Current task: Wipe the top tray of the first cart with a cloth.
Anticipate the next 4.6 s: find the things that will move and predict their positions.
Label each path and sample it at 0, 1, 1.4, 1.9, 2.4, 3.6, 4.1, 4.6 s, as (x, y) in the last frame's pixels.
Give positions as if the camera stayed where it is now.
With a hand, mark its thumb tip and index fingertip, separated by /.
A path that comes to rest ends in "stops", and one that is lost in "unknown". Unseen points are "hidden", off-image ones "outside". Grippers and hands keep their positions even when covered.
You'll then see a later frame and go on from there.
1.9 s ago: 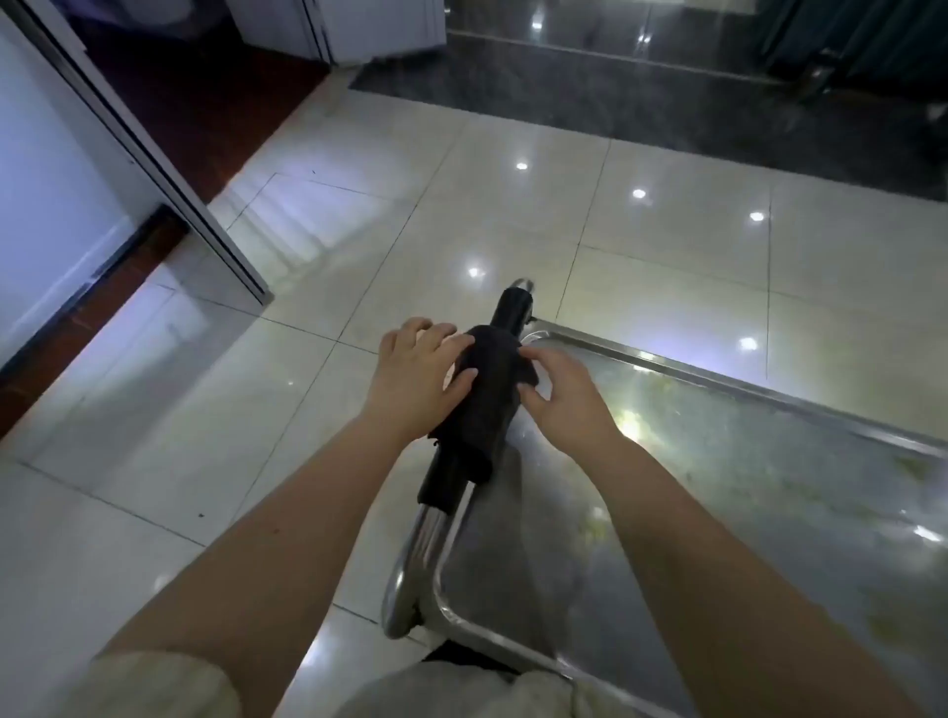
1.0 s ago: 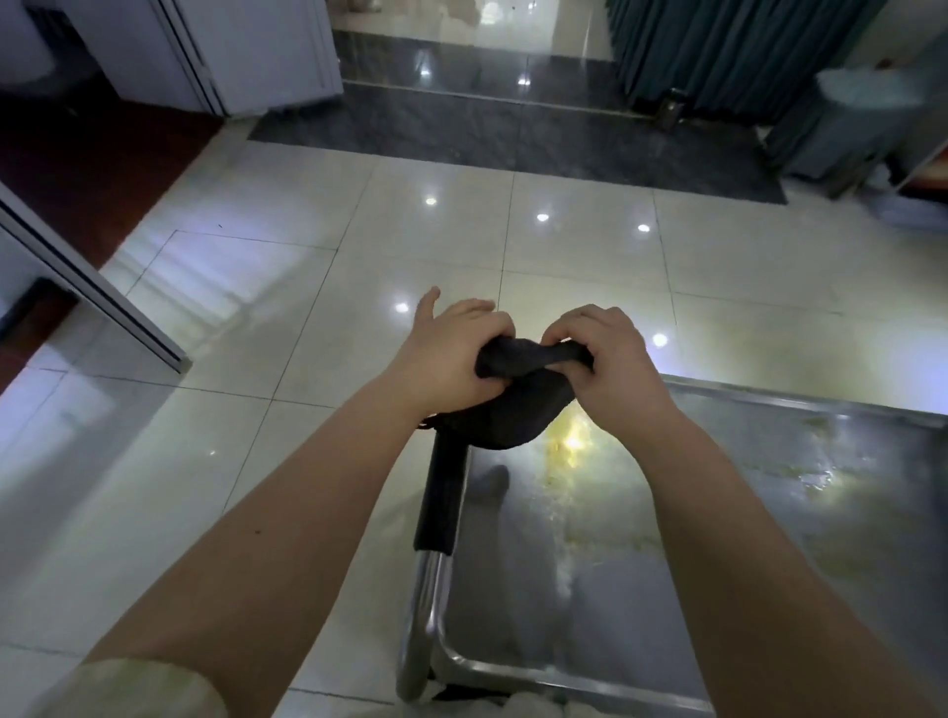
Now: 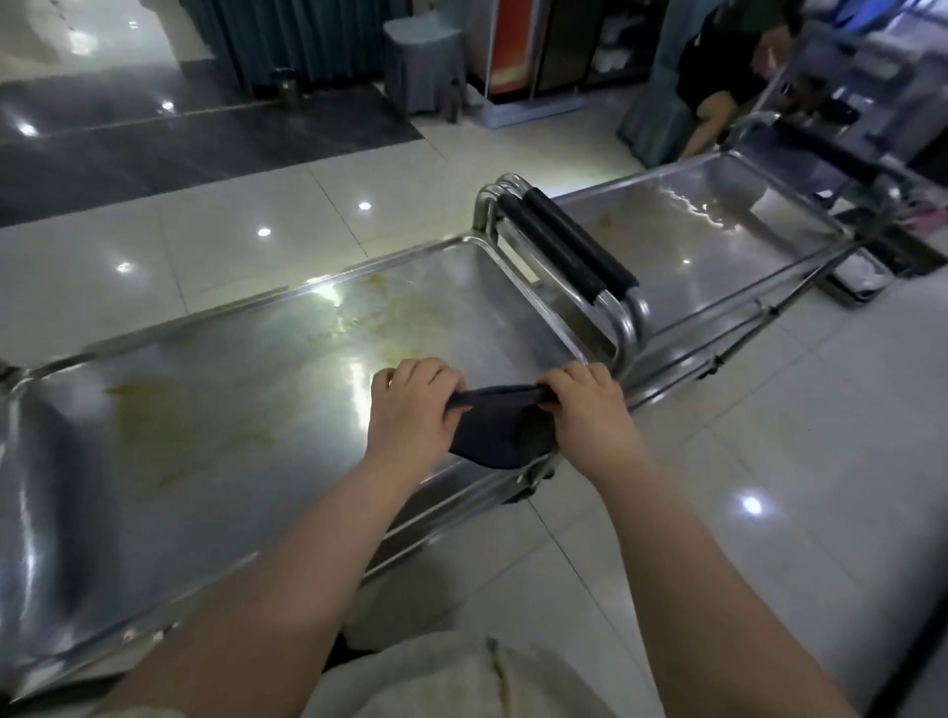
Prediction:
black folded cloth: (502, 423) (511, 360) (515, 360) (522, 369) (458, 290) (502, 377) (408, 282) (444, 284)
left hand: (456, 409)/(458, 398) (463, 363)/(456, 341) (444, 348)/(431, 328) (446, 357)/(431, 330) (418, 342)/(410, 318) (392, 329)/(380, 310) (391, 332)/(367, 319) (390, 334)/(369, 316)
right hand: (553, 394)/(539, 379) (518, 373)/(513, 343) (496, 360)/(492, 324) (507, 379)/(496, 348) (442, 294)/(440, 269) (491, 392)/(474, 373) (389, 290)/(380, 270) (428, 293)/(423, 271)

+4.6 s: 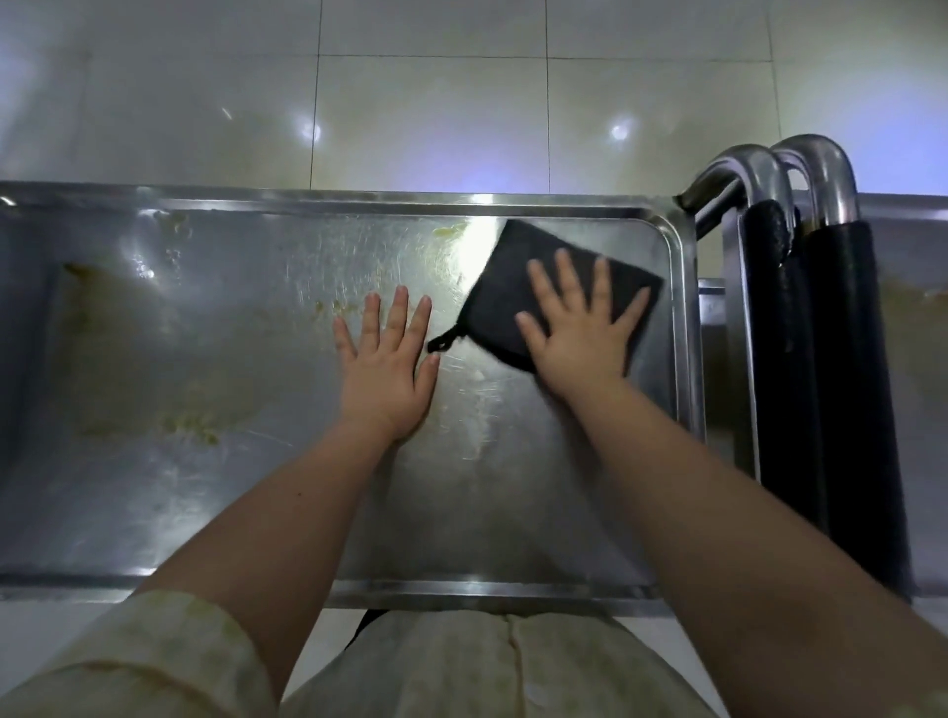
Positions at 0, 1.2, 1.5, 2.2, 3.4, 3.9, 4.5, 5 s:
black folded cloth: (560, 302) (589, 372) (511, 417) (455, 488) (636, 535) (466, 437) (480, 335) (486, 320)
left hand: (431, 351)/(420, 299) (373, 360)/(365, 312) (372, 362)/(367, 313) (373, 367)/(370, 320) (380, 368)/(375, 321) (364, 363)/(366, 318) (363, 358)/(365, 311) (364, 353)/(363, 306)
right hand: (523, 309)/(540, 259) (534, 378)/(566, 322) (456, 440)/(475, 373) (404, 530)/(411, 458) (592, 557)/(614, 488) (416, 462)/(431, 396) (429, 358)/(444, 300) (433, 333)/(454, 274)

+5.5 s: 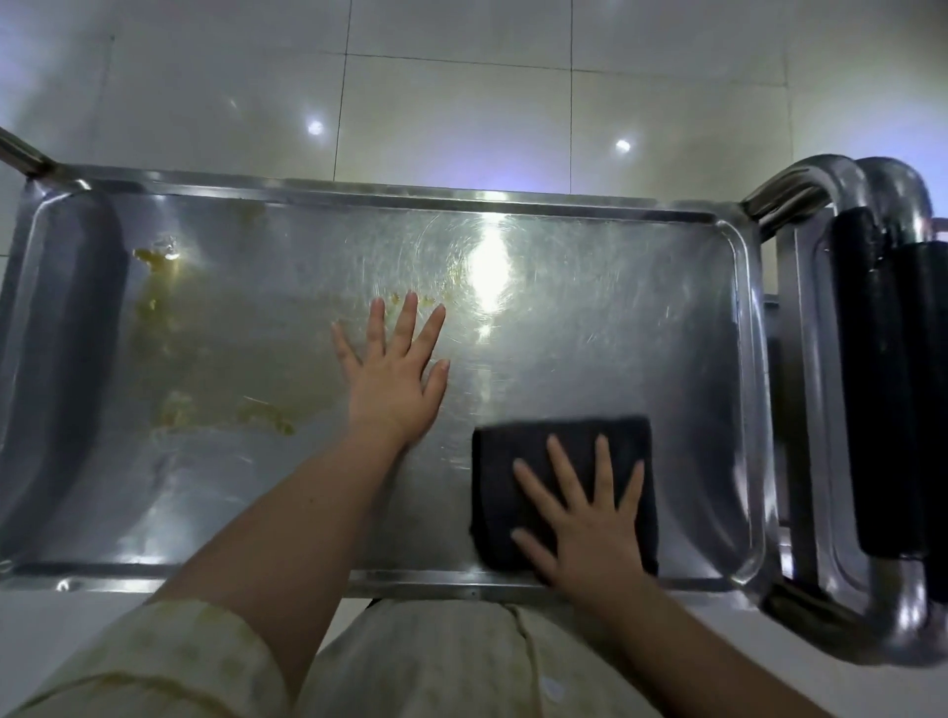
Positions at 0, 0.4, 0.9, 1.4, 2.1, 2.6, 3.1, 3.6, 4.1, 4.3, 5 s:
black folded cloth: (563, 496) (576, 277) (592, 521) (658, 270) (503, 502) (620, 511) (435, 479) (410, 437) (371, 280) (364, 355) (385, 286)
left hand: (442, 355)/(433, 305) (448, 357)/(434, 304) (452, 357)/(435, 303) (453, 356)/(436, 302) (448, 355)/(433, 302) (446, 357)/(435, 304) (322, 410)/(314, 359) (469, 454)/(456, 390) (430, 291)/(417, 234) (419, 375)/(414, 315) (444, 297)/(432, 239)
right hand: (514, 531)/(520, 462) (519, 292)/(543, 236) (542, 558)/(546, 489) (602, 289)/(626, 235) (468, 548)/(461, 475) (571, 549)/(575, 477) (382, 510)/(390, 440) (496, 388)/(510, 345) (477, 403)/(501, 353) (477, 403)/(501, 351) (475, 398)/(496, 344)

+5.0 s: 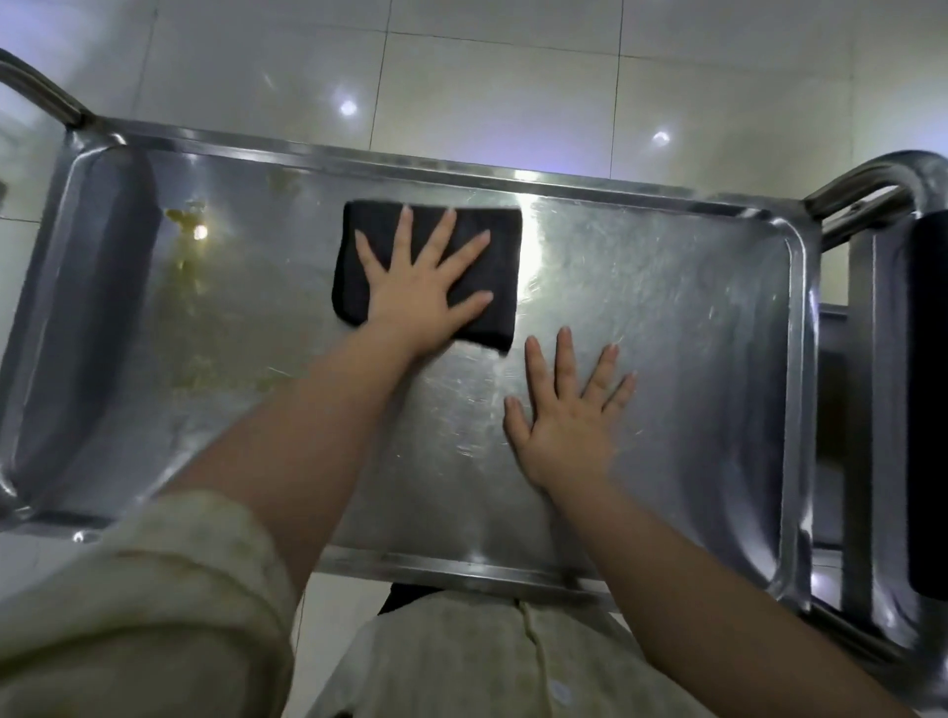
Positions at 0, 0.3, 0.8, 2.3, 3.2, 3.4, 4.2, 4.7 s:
black folded cloth: (427, 274) (425, 310) (409, 508) (294, 436) (256, 323) (255, 435) (283, 320) (298, 227)
left hand: (488, 289)/(479, 227) (483, 335)/(475, 272) (474, 529)/(457, 456) (362, 454)/(338, 380) (331, 361)/(318, 280) (327, 477)/(320, 392) (352, 355)/(345, 280) (368, 251)/(352, 185)
right hand: (513, 396)/(539, 341) (516, 392)/(543, 336) (537, 424)/(547, 364) (558, 437)/(575, 382) (406, 388)/(427, 340) (399, 320)/(421, 274) stops

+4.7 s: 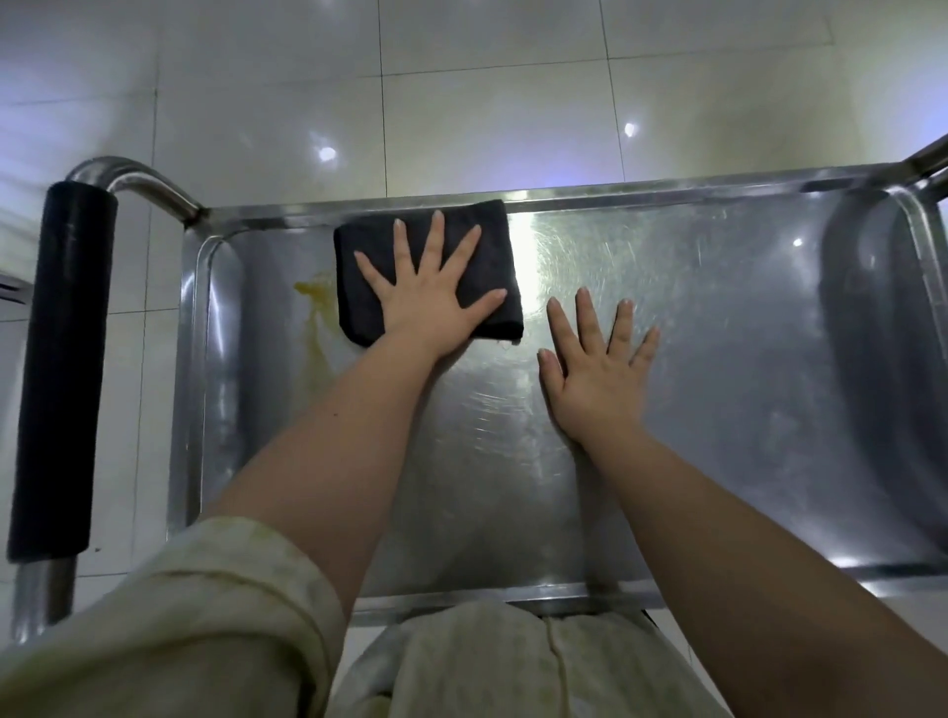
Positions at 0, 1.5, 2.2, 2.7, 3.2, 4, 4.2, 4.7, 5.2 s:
black folded cloth: (428, 277) (453, 526) (368, 491) (364, 499) (316, 371) (298, 371) (291, 301) (299, 440) (281, 278)
left hand: (504, 288)/(471, 227) (538, 542)/(500, 462) (451, 501)/(409, 426) (447, 507)/(406, 434) (397, 379)/(358, 309) (380, 383)/(339, 307) (375, 317)/(339, 245) (381, 455)/(348, 378) (364, 293)/(331, 222)
right hand: (548, 348)/(561, 299) (638, 444)/(652, 387) (634, 434)/(649, 381) (466, 407)/(470, 358) (454, 417)/(468, 359) stops

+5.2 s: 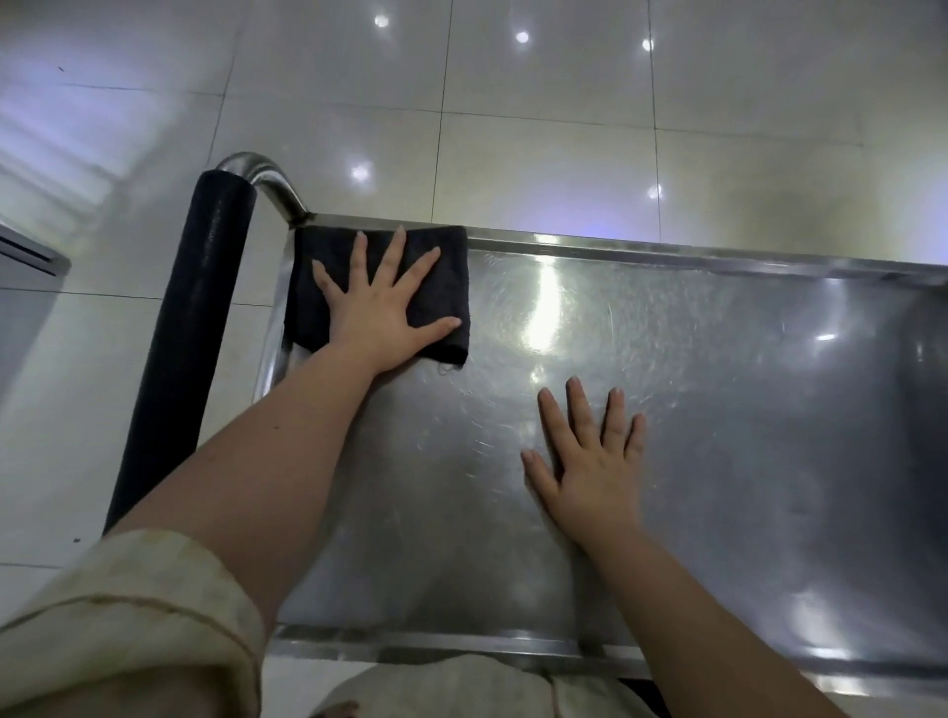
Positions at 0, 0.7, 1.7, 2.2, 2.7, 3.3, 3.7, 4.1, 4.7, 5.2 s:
black folded cloth: (378, 293) (525, 308) (578, 418) (765, 425) (513, 436) (478, 519) (720, 553) (539, 562) (531, 574) (477, 565)
left hand: (457, 319)/(432, 246) (596, 341)/(576, 271) (490, 414)/(481, 362) (385, 428)/(368, 379) (381, 429)/(369, 378) (375, 426)/(363, 376) (387, 430)/(372, 380) (387, 430)/(372, 380) (389, 432)/(376, 384) (557, 591)/(541, 517)
right hand: (530, 449)/(549, 392) (604, 411)/(629, 357) (592, 401)/(611, 353) (699, 405)/(725, 364) (452, 458)/(465, 394) (409, 557)/(411, 489) (653, 555)/(670, 491) (486, 610)/(481, 539) (474, 628)/(468, 552) (582, 529)/(581, 465)

